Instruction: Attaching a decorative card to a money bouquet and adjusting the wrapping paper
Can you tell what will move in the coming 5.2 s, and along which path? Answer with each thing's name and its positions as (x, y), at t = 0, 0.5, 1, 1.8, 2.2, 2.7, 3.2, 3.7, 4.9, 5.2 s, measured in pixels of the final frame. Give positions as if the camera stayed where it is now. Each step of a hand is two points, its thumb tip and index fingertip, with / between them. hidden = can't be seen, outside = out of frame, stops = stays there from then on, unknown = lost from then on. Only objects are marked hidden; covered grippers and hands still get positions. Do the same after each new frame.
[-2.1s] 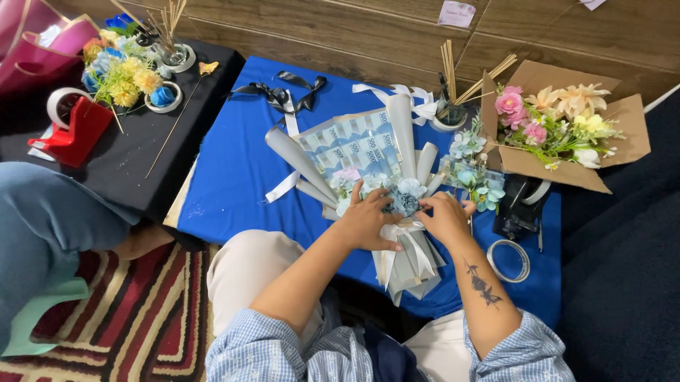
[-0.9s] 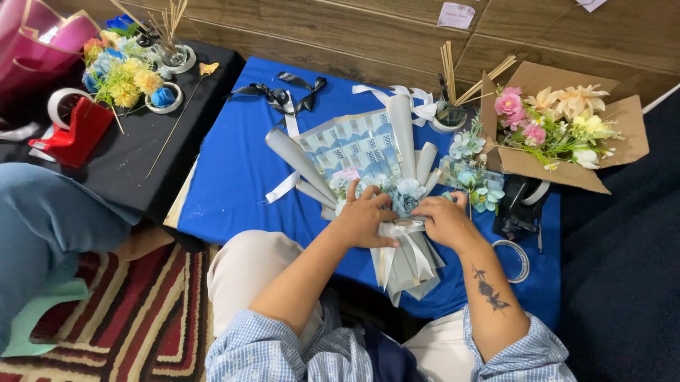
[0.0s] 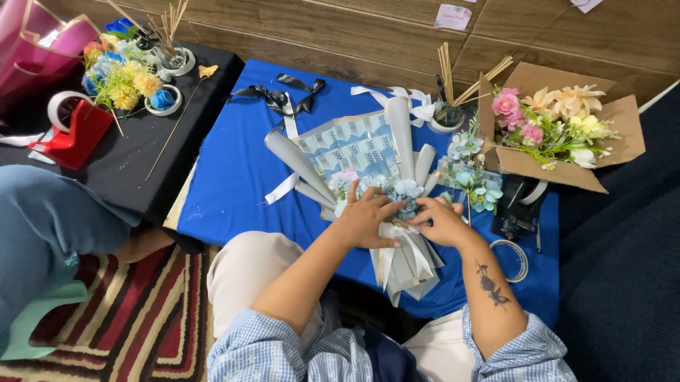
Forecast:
left hand: (400, 246)/(399, 206) (399, 246)/(397, 217) (395, 247)/(396, 221) (361, 217)/(372, 211) (361, 222)/(375, 212) (368, 226)/(380, 219) (370, 229)/(379, 211) (366, 233)/(379, 215) (341, 203)/(353, 189) (351, 260)/(354, 262)
right hand: (418, 228)/(410, 226) (416, 227)/(410, 225) (424, 221)/(411, 221) (413, 213)/(395, 214) (417, 212)/(402, 213) (417, 215)/(399, 213) (421, 208)/(404, 211) (416, 217)/(398, 220) (416, 254)/(432, 237) (403, 252)/(425, 237)

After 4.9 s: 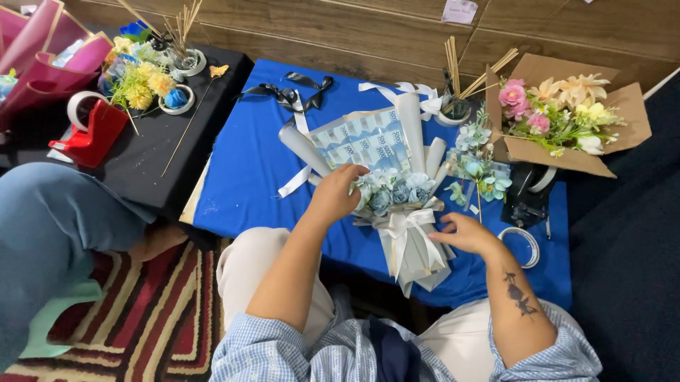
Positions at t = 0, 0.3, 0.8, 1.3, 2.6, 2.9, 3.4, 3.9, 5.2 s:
money bouquet with blue flowers and grey wrapping: (382, 180) (382, 180) (379, 175) (355, 135) (325, 131) (305, 128) (316, 124) (361, 127) (376, 128)
left hand: (354, 190)/(366, 175) (366, 244)/(368, 246) (382, 238)/(373, 237) (381, 216)/(368, 199) (391, 206)/(360, 195) (377, 193)/(353, 182) (379, 200)/(358, 185) (379, 209)/(367, 187) (384, 224)/(370, 205)
right hand: (429, 238)/(443, 222) (416, 236)/(436, 222) (403, 235)/(417, 225) (447, 204)/(435, 191) (413, 219)/(430, 214) (407, 231)/(421, 211) (439, 210)/(438, 201) (424, 223)/(424, 205) (448, 205)/(447, 201)

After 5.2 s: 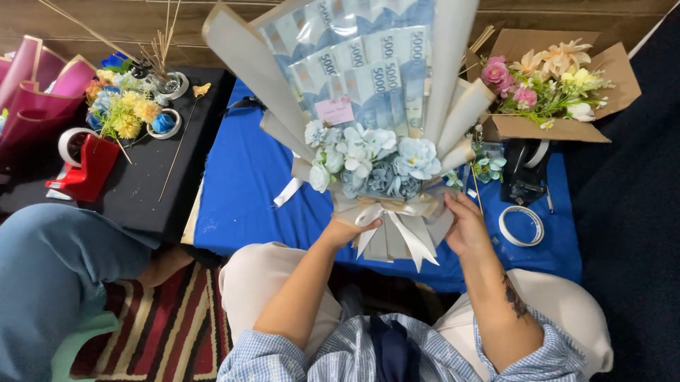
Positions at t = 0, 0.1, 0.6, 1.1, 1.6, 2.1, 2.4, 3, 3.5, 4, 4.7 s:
money bouquet with blue flowers and grey wrapping: (367, 127) (373, 127) (346, 128) (351, 126) (330, 122) (349, 125) (344, 123) (341, 123) (331, 120) (385, 121) (444, 109)
left hand: (383, 222)/(368, 204) (387, 221)/(371, 202) (381, 210)/(366, 197) (375, 214)/(362, 202) (372, 204)/(357, 195) (375, 208)/(361, 198) (374, 207)/(362, 196) (375, 208)/(361, 197) (376, 204)/(361, 194) (378, 221)/(367, 187) (377, 217)/(380, 204)
right hand: (446, 194)/(445, 191) (447, 194)/(449, 190) (430, 205)/(441, 193) (420, 229)/(432, 181) (427, 211)/(444, 196) (421, 219)/(421, 198) (417, 219)/(423, 194) (427, 214)/(453, 194) (426, 237)/(429, 202) (395, 230)/(404, 199) (423, 223)/(420, 194)

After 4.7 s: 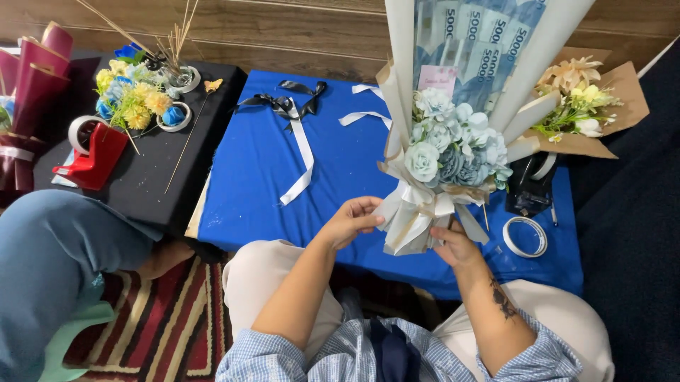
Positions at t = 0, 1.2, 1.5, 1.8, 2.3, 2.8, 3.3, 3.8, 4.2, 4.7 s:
money bouquet with blue flowers and grey wrapping: (457, 117) (448, 113) (424, 116) (407, 120) (399, 121) (439, 112) (437, 111) (438, 110) (429, 111) (445, 105)
left hand: (385, 220)/(388, 208) (365, 194)/(375, 194) (357, 199)/(346, 182) (373, 205)/(363, 189) (364, 192)/(361, 187) (365, 192)/(368, 200) (370, 199)/(373, 205) (367, 200)/(350, 187) (359, 195)/(355, 191) (391, 217)/(376, 199)
right hand: (429, 229)/(427, 200) (426, 224)/(427, 202) (419, 229)/(420, 206) (414, 232)/(420, 202) (408, 233)/(418, 202) (422, 217)/(431, 194) (424, 221)/(433, 197) (426, 223)/(431, 201) (423, 222)/(429, 198) (425, 216)/(432, 193)

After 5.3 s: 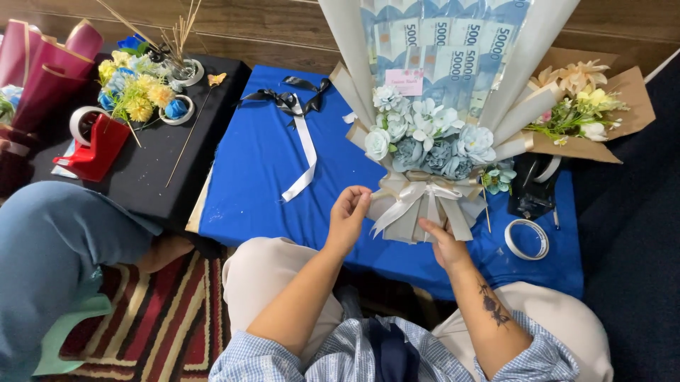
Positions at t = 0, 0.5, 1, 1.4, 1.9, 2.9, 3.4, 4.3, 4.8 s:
money bouquet with blue flowers and grey wrapping: (433, 109) (445, 106) (457, 106) (449, 106) (445, 107) (465, 106) (443, 110) (422, 115) (409, 116)
left hand: (366, 194)/(369, 193) (393, 216)/(377, 197) (406, 233)/(377, 191) (400, 217)/(389, 205) (390, 217)/(371, 198) (397, 238)/(393, 216) (376, 197)/(380, 202) (363, 191)/(362, 192) (365, 187)/(369, 180)
right hand: (419, 221)/(435, 202) (411, 207)/(440, 193) (424, 217)/(437, 194) (421, 214)/(434, 191) (420, 212)/(434, 189) (433, 215)/(439, 192) (427, 225)/(429, 199) (421, 229)/(422, 202) (417, 230)/(417, 200)

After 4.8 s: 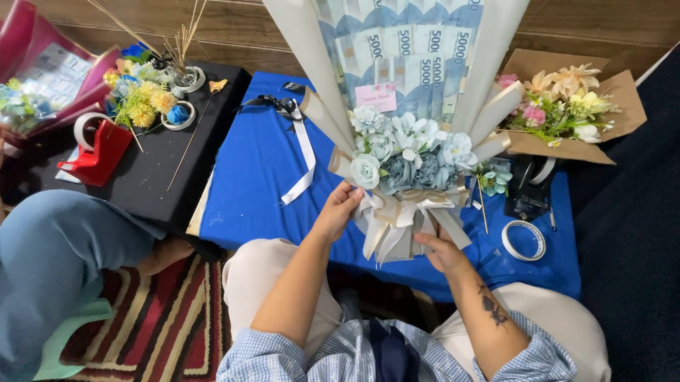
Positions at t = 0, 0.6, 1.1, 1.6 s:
left hand: (364, 190)/(367, 183) (373, 203)/(371, 192) (366, 192)/(370, 190) (362, 190)/(364, 201)

